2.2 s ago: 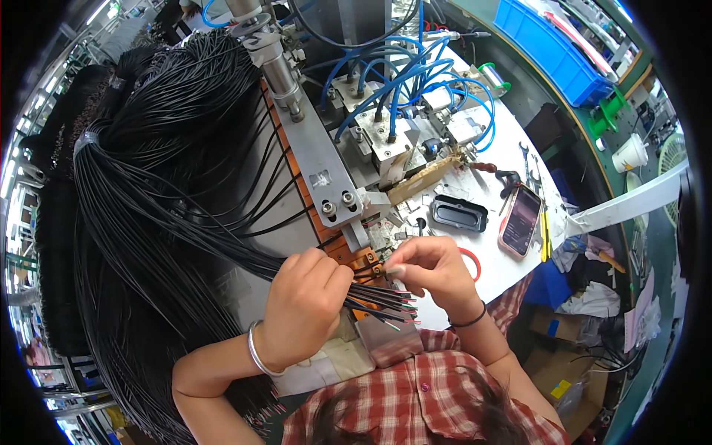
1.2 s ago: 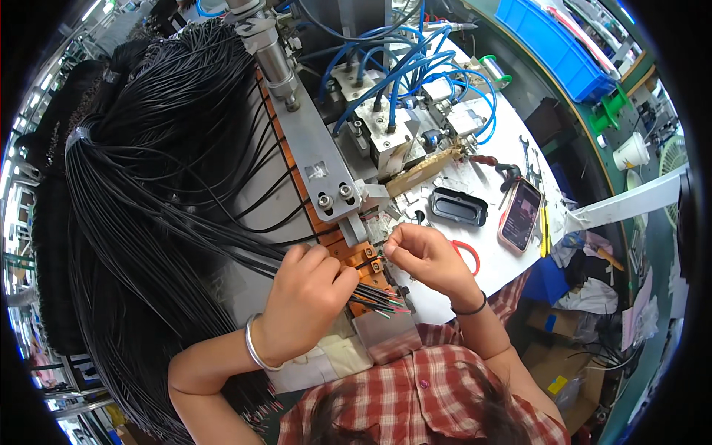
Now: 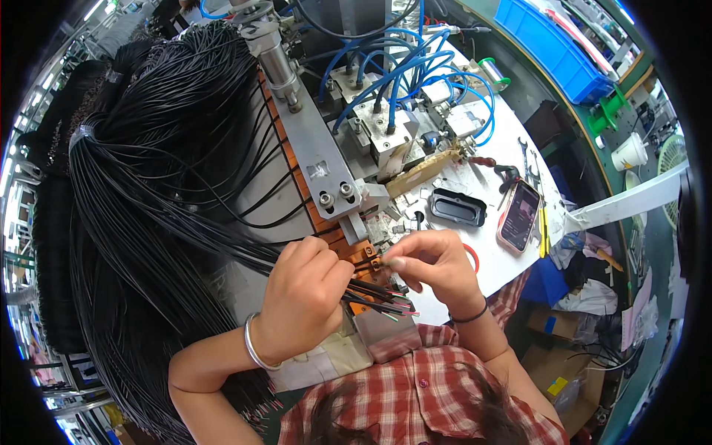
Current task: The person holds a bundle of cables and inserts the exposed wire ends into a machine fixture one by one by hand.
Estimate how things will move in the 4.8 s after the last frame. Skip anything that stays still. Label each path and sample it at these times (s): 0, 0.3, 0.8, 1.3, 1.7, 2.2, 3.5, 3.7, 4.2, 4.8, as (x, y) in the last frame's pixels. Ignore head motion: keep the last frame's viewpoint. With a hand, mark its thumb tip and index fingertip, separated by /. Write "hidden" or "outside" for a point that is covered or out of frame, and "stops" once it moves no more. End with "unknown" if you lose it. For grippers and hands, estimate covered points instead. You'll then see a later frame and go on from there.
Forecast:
right hand: (391, 261)/(386, 259) (387, 265)/(390, 264) (384, 246)/(388, 256) (383, 249)/(387, 255) (383, 260)/(380, 253) (391, 268)/(387, 265) (384, 259)/(383, 253) (389, 261)/(386, 257) (388, 253)/(394, 256) (384, 244)/(388, 254)

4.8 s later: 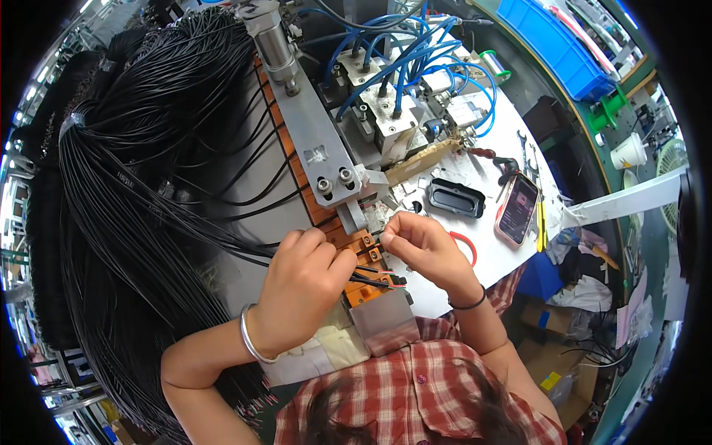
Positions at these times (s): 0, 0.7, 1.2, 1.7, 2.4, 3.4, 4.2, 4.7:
bunch of black cables: (222, 238) (221, 233) (223, 234) (224, 239) (216, 225) (220, 224) (219, 243) (219, 224)
right hand: (382, 234)/(386, 244) (387, 244)/(386, 238) (390, 244)/(391, 245) (381, 243)/(384, 247) (383, 250)/(378, 244) (395, 234)/(396, 244) (384, 253)/(381, 246) (386, 266)/(382, 264)

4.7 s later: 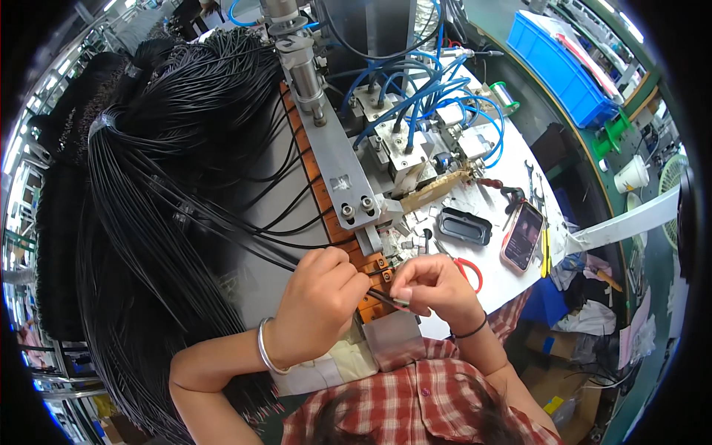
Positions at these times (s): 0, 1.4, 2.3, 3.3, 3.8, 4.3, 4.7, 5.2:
bunch of black cables: (245, 239) (240, 264) (245, 254) (247, 253) hidden hidden hidden hidden
bunch of black cables: hidden hidden hidden hidden (178, 261) (181, 261) (186, 240) (183, 286)
left hand: (348, 295)/(362, 279) (370, 298)/(365, 280) (356, 298)/(365, 287) (317, 316)/(326, 306) (172, 238)/(175, 232) (246, 297)/(244, 296) (260, 292)/(254, 295) (242, 365)/(247, 361)
right hand: (397, 286)/(394, 285) (391, 279)/(392, 271) (400, 267)/(405, 273) (403, 257)/(407, 266) (441, 274)/(442, 279) (422, 272)/(425, 278) (445, 326)/(441, 330) (512, 441)/(503, 432)

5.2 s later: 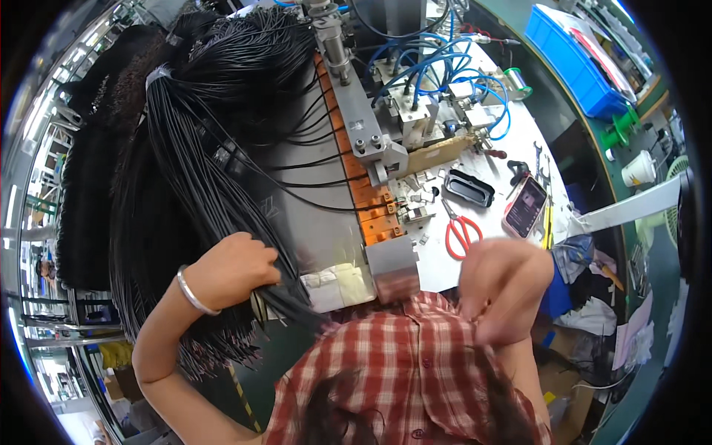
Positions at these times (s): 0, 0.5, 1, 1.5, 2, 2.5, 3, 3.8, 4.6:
bunch of black cables: (217, 206) (261, 151) (259, 168) (263, 173) stops
left hand: (256, 282)/(261, 278) (366, 197)/(373, 187) (347, 218)/(362, 197) (351, 216)/(353, 209) (347, 223)/(352, 215) (348, 231)/(362, 212) (356, 225)/(362, 217) (349, 226)/(361, 214) (350, 222)/(359, 209)
right hand: (484, 334)/(478, 334) (432, 197)/(430, 190) (406, 196)/(404, 188) (403, 206)/(400, 202) (399, 213)/(396, 210) (400, 211)/(402, 208) (400, 204)/(402, 204) (399, 203)/(404, 214) (398, 206)/(396, 203)

